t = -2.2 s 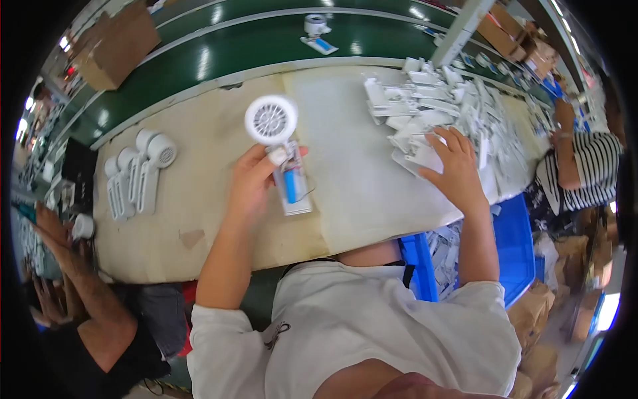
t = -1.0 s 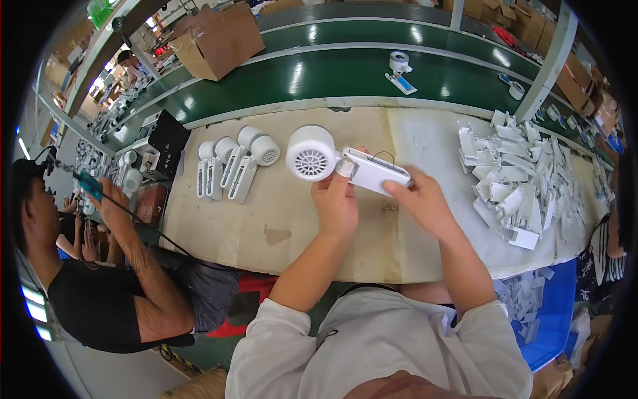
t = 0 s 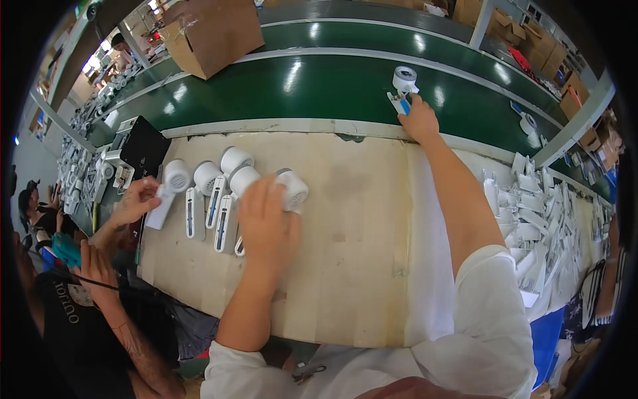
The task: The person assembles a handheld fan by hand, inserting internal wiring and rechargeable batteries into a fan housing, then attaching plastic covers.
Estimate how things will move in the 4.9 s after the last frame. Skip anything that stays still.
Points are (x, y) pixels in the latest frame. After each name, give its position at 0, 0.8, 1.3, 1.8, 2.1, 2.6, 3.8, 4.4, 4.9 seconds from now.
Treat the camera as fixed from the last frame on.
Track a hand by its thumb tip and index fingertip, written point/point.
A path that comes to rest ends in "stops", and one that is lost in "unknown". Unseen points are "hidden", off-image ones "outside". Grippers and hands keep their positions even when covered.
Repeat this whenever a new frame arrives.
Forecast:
white handheld fan with blue battery: (277, 205) (271, 218) stops
white handheld fan with blue battery: (403, 92) (407, 283) (422, 271) (431, 290) (449, 310) (431, 278) (397, 257) (378, 239) (367, 229)
white plastic handle cover: (305, 227) (256, 229) stops
white plastic handle cover: hidden hidden hidden hidden hidden (520, 271) (415, 250) (400, 236) (352, 253)
left hand: (287, 209)/(278, 184) (380, 218)/(403, 218) (406, 256)/(410, 248) (409, 281)/(409, 263) (416, 299)/(413, 287) (417, 254)/(425, 248) (385, 243)/(386, 217) (372, 229)/(364, 198) (359, 235)/(355, 210)
right hand: (402, 115)/(413, 101) (419, 274)/(453, 218) (447, 248)/(458, 230) (450, 288)/(449, 251) (444, 302)/(435, 268) (529, 278)/(522, 257) (426, 260)/(421, 261) (419, 239)/(407, 236) (409, 265)/(412, 255)

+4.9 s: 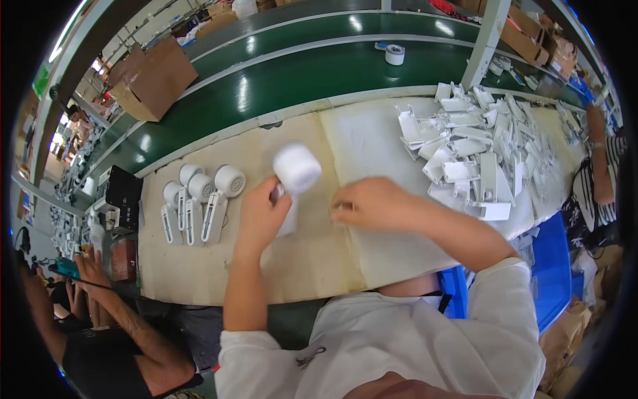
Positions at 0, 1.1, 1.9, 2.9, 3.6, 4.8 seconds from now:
white handheld fan with blue battery: (287, 190) (235, 198) stops
white handheld fan with blue battery: (391, 52) (350, 74) (365, 245) (351, 209) (353, 213) (357, 183)
white plastic handle cover: (287, 214) (231, 218) stops
left hand: (286, 197)/(279, 180) (285, 195)/(297, 189) (327, 246)/(334, 228) (336, 201)/(347, 197) (354, 225)/(352, 208) (353, 180)/(361, 171)
right hand: (335, 209)/(344, 203) (380, 92)/(354, 66) (407, 238)/(388, 251) (398, 210)/(382, 179) (396, 211)/(378, 181) (503, 174)/(490, 163)

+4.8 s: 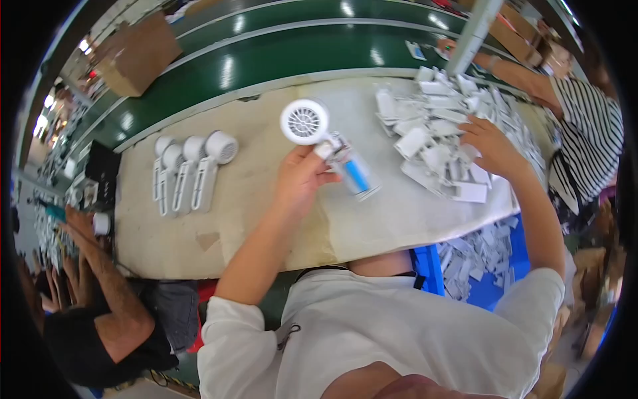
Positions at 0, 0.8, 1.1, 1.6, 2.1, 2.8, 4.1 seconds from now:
white handheld fan with blue battery: (327, 148) (284, 154) (272, 153) (280, 151) (201, 168) stops
white handheld fan with blue battery: hidden hidden hidden (439, 36) (439, 36) (434, 44) (324, 133)
white plastic handle cover: (473, 148) (319, 157) (309, 155) (295, 175) (250, 180) (194, 187) (194, 187)
left hand: (324, 146)/(333, 139) (294, 154)/(290, 138) (275, 152)/(273, 136) (283, 157)/(276, 146) (203, 178)/(187, 161) (337, 152)/(342, 139) (323, 164)/(295, 126)
right hand: (480, 154)/(466, 142) (330, 167)/(335, 132) (325, 156)/(330, 165) (310, 190)/(312, 178) (372, 174)/(364, 160) (426, 44)/(423, 34) (383, 97)/(339, 109)

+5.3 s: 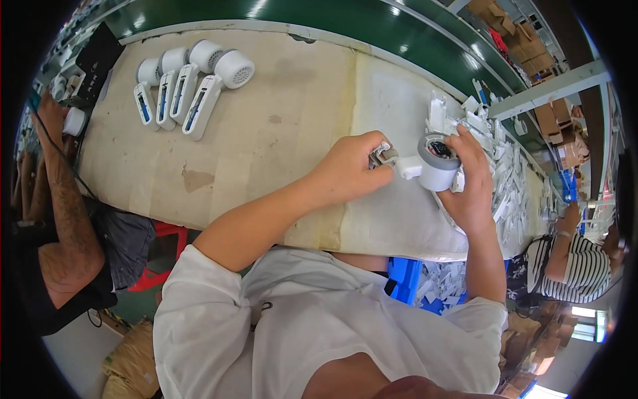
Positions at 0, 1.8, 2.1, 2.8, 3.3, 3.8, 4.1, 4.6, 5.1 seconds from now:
white handheld fan with blue battery: (404, 165) (384, 124) (392, 132) (395, 149) (381, 121) (355, 108) (348, 99) (278, 95) (254, 74)
white handheld fan with blue battery: hidden (532, 107) (532, 107) (532, 107) (532, 107) (532, 107) (532, 107) (532, 107) (442, 55)
white plastic handle cover: hidden (398, 173) (447, 166) (425, 142) (417, 153) (378, 133) (364, 127) hidden hidden
left hand: (387, 172)/(386, 161) (373, 128)/(378, 107) (375, 143)/(378, 110) (375, 160)/(381, 131) (364, 119)/(373, 102) (352, 110)/(352, 90) (342, 101)/(347, 83) (267, 107)/(267, 86) (261, 111)/(263, 76)
right hand: (436, 175)/(448, 139) (390, 192)/(404, 162) (425, 163)/(438, 147) (409, 160)/(424, 129) (406, 168)/(428, 129) (388, 148)/(409, 123) (376, 143)/(377, 150) (403, 110)/(402, 103) (451, 64)/(448, 54)

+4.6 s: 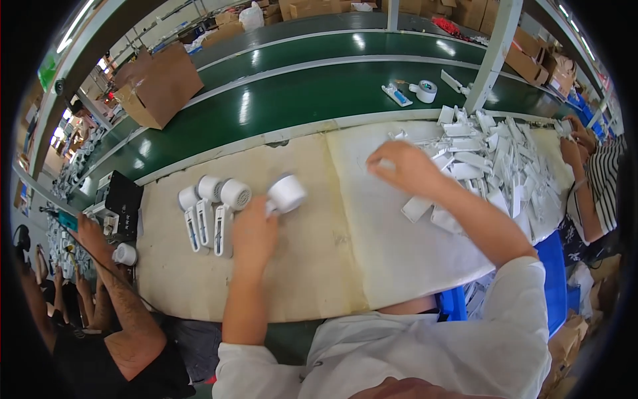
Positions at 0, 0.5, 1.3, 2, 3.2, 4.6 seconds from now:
white handheld fan with blue battery: (272, 207) (245, 207) (245, 213) stops
white handheld fan with blue battery: (411, 93) (400, 90) (352, 210) (344, 214) (350, 226) (356, 228)
left hand: (271, 216)/(264, 199) (267, 222)/(256, 195) (299, 171)/(345, 185) (340, 213)/(331, 197) (350, 218)/(353, 193) (364, 220)/(359, 194)
right hand: (376, 170)/(375, 162) (413, 87)/(405, 78) (382, 169)/(358, 155) (381, 199)/(373, 188) (370, 211)/(362, 204) (374, 210)/(370, 205)

